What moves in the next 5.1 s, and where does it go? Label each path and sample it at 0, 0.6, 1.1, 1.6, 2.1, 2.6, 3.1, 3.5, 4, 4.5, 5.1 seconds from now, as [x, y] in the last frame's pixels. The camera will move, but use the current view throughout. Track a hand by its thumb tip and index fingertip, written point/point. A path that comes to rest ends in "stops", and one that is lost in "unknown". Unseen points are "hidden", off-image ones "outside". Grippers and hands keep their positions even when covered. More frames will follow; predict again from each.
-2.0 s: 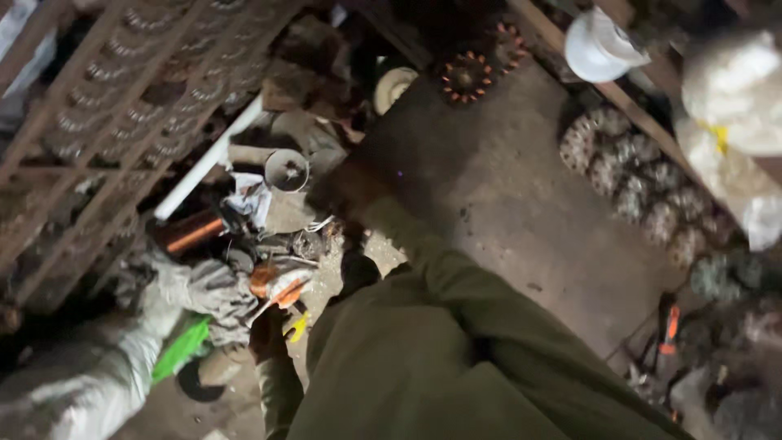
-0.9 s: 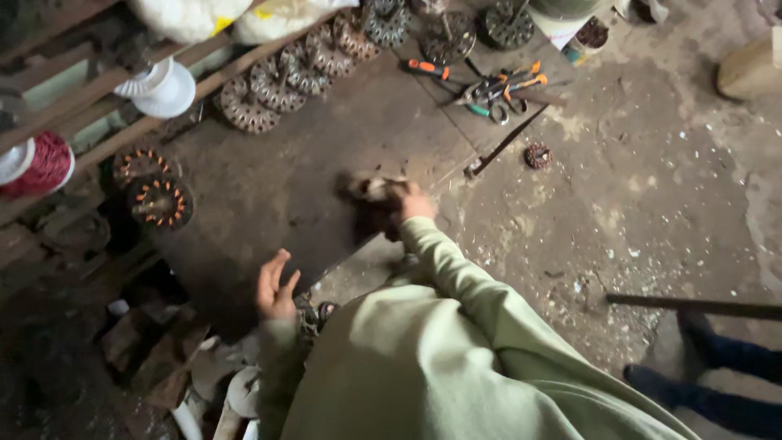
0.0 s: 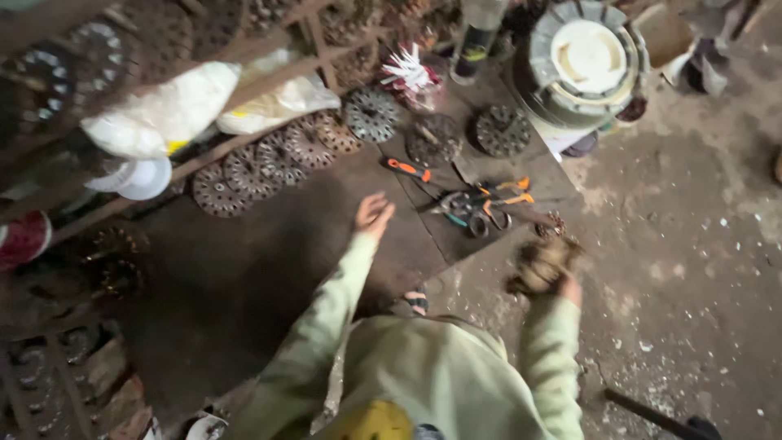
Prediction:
brown cloth rag: [542, 265] [592, 413] [575, 245] [424, 128] [430, 131] stops
slotted metal stator with shaft: [434, 139] [441, 132] [453, 148] [389, 261] [270, 226] stops
white plastic bag of insulation pieces: [165, 112] [165, 112] [165, 112] [165, 112] [165, 112] [165, 112] [165, 112] [171, 109] [177, 110] [186, 101] [161, 113]
left hand: [393, 206]/[381, 192] [446, 114]/[436, 117] [417, 137]/[410, 145] [360, 242]/[359, 250] [333, 204]/[325, 205] [301, 86]/[292, 97] [296, 103]/[292, 102] [165, 114]/[107, 140] [152, 131]/[134, 132] [177, 103]/[159, 105] [188, 117]/[140, 118]
right hand: [563, 255]/[563, 243] [622, 413]/[627, 401] [584, 246]/[592, 236] [445, 132]/[442, 130] [464, 245]/[459, 248] [490, 285]/[479, 283] [484, 251]/[477, 252] [472, 243]/[465, 245] [441, 230]/[437, 231] stops

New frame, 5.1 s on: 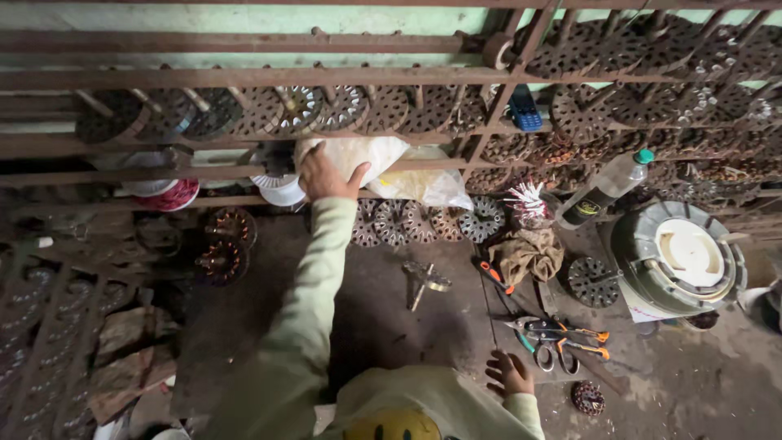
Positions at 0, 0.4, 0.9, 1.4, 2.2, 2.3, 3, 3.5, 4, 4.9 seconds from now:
slotted metal stator with shaft: [426, 277] [426, 277] [391, 300] [357, 322] [369, 322] [387, 321] [452, 324] [454, 324] [442, 324] [451, 324]
white plastic bag of insulation pieces: [352, 159] [352, 161] [344, 251] [270, 298] [276, 338] [276, 327] [270, 307] [279, 323] [276, 340] [275, 352]
small white insulation piece: hidden hidden hidden hidden hidden hidden [259, 291] [267, 305] [330, 315] [429, 331]
left hand: [358, 167]/[326, 154] [323, 155]/[321, 161] [270, 194]/[278, 197] [220, 259]/[217, 257] [295, 335]/[291, 333] [294, 326]/[291, 326] [261, 289]/[261, 285] [267, 310]/[260, 302] [275, 344]/[268, 340] [426, 335]/[427, 330]
right hand: [502, 348]/[494, 348] [494, 351]/[486, 351] [471, 340]/[467, 335] [382, 329]/[377, 303] [390, 314]/[391, 305] [404, 315]/[407, 307] [465, 339]/[476, 316] [459, 335]/[469, 314] [435, 353]/[440, 329] [437, 340]/[439, 334]

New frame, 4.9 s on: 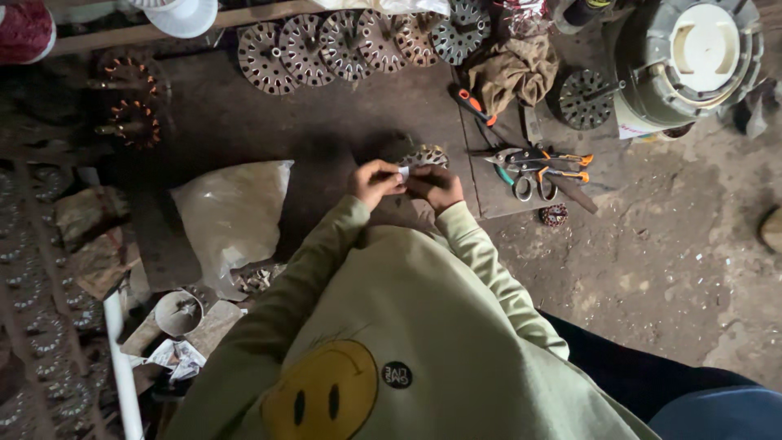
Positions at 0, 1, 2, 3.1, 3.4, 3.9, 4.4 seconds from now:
slotted metal stator with shaft: [423, 164] [399, 174] stops
left hand: [400, 177]/[400, 171] [396, 157]/[396, 147] [390, 171]/[385, 154] [391, 171]/[385, 152] [402, 164]/[393, 147] stops
right hand: [412, 181]/[414, 174] [407, 170]/[412, 164] [410, 164]/[415, 156] [411, 172]/[417, 155] [407, 165]/[416, 143] stops

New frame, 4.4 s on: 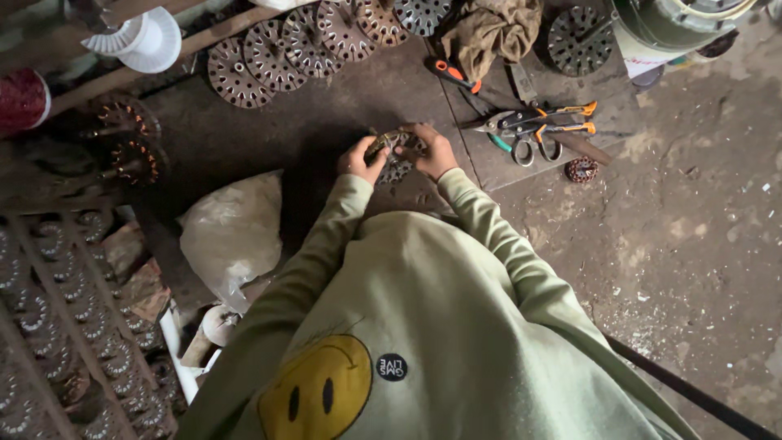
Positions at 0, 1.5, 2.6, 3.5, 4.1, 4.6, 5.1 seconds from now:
slotted metal stator with shaft: [395, 155] [388, 157] [408, 155] [408, 158] [408, 158] [407, 155] [408, 115]
white plastic bag of insulation pieces: [232, 235] [232, 235] [232, 235] [232, 235] [225, 220] [231, 226] hidden
green-handled cutters: [499, 141] [511, 141] [439, 176] [426, 174] [394, 187] stops
left hand: [391, 145]/[380, 134] [395, 157]/[376, 135] [411, 150]/[401, 139] [279, 281]/[273, 278] [242, 234]/[238, 235] [253, 234]/[236, 226] [346, 160]/[325, 130]
right hand: [397, 150]/[401, 124] [491, 151]/[496, 130] [439, 177]/[436, 162] [423, 172]/[431, 152] [433, 168]/[444, 153] [426, 113]/[424, 126] [459, 78]/[433, 82]

